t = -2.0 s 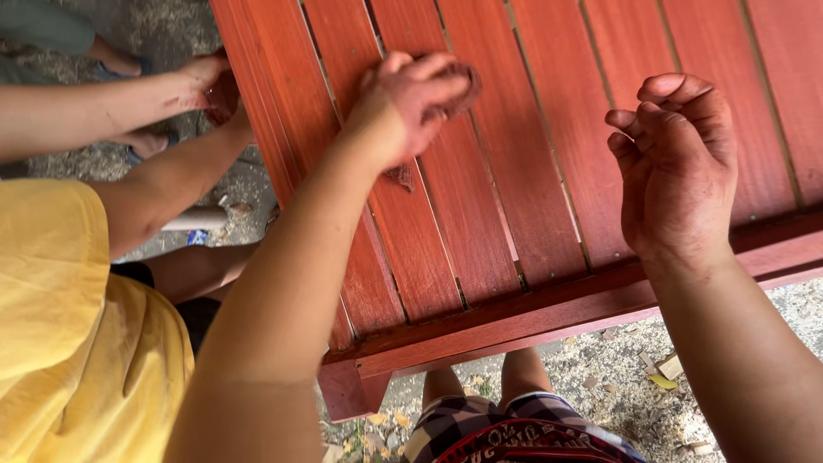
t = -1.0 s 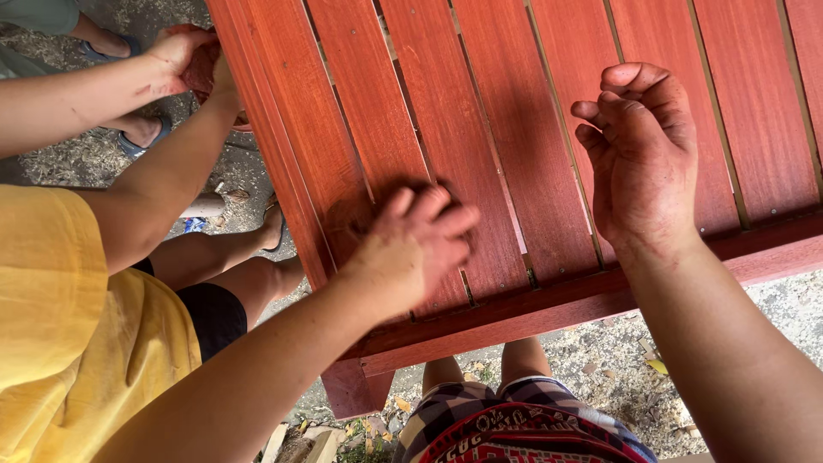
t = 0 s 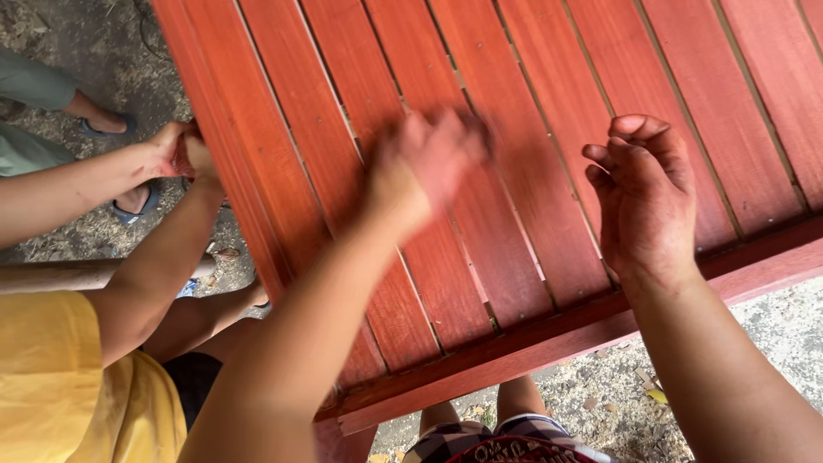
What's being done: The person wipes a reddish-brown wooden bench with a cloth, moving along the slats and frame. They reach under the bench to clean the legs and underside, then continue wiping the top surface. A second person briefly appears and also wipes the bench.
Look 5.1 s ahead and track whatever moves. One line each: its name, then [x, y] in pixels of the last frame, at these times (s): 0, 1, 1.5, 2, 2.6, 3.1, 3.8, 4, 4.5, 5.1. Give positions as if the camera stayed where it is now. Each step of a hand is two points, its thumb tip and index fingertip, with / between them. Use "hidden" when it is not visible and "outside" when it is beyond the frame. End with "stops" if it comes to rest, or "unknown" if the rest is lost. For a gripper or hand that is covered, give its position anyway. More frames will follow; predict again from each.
reddish-brown cloth rag: [437, 144] [480, 51] [529, 159] [288, 197] [285, 295] [312, 258] [373, 258] [353, 227] [373, 244] [374, 244]
left hand: [454, 168]/[471, 147] [523, 63]/[512, 57] [542, 181]/[573, 155] [302, 203]/[302, 157] [309, 296]/[303, 286] [311, 259]/[302, 245] [347, 223]/[352, 214] [321, 291]/[319, 281] [317, 381]/[334, 366] [328, 376]/[339, 378]
right hand: [617, 149]/[630, 125] [686, 158]/[699, 138] [693, 142]/[706, 120] [560, 157]/[560, 135] [395, 213]/[388, 192] [340, 259]/[334, 227] [366, 249]/[363, 232] [353, 299]/[346, 290] [375, 366]/[370, 364] [383, 351]/[373, 366]

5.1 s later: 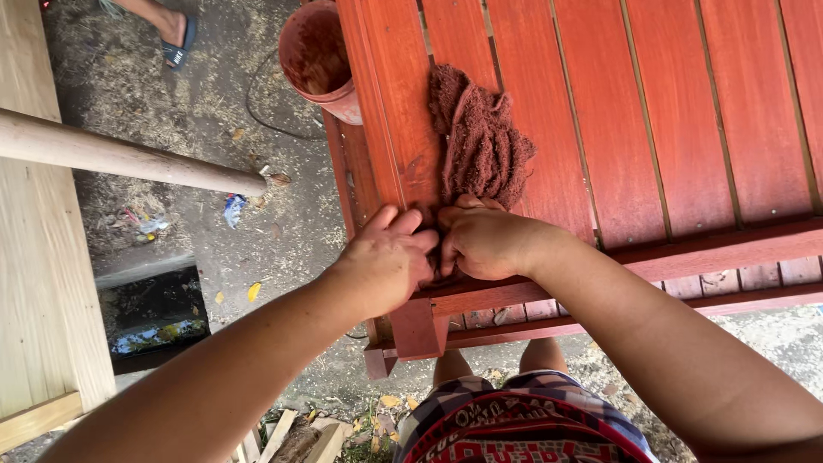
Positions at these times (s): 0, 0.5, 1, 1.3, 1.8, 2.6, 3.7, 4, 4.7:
reddish-brown cloth rag: [478, 152] [480, 150] [483, 150] [482, 150] [485, 150] [452, 188] [459, 175] [480, 228] [451, 161]
left hand: [411, 272]/[416, 280] [410, 277]/[430, 285] [417, 285]/[430, 289] [411, 281]/[419, 283] [412, 282]/[426, 287] [362, 162]/[372, 111] [493, 214]/[510, 138] [486, 283]/[516, 255] [448, 166]/[477, 156]
right hand: [464, 263]/[449, 276] [464, 266]/[452, 277] [467, 265]/[451, 274] [472, 265]/[451, 275] [471, 264]/[453, 275] [468, 269]/[439, 205] [563, 88]/[560, 77] [552, 116]/[550, 101] [496, 117]/[498, 100]

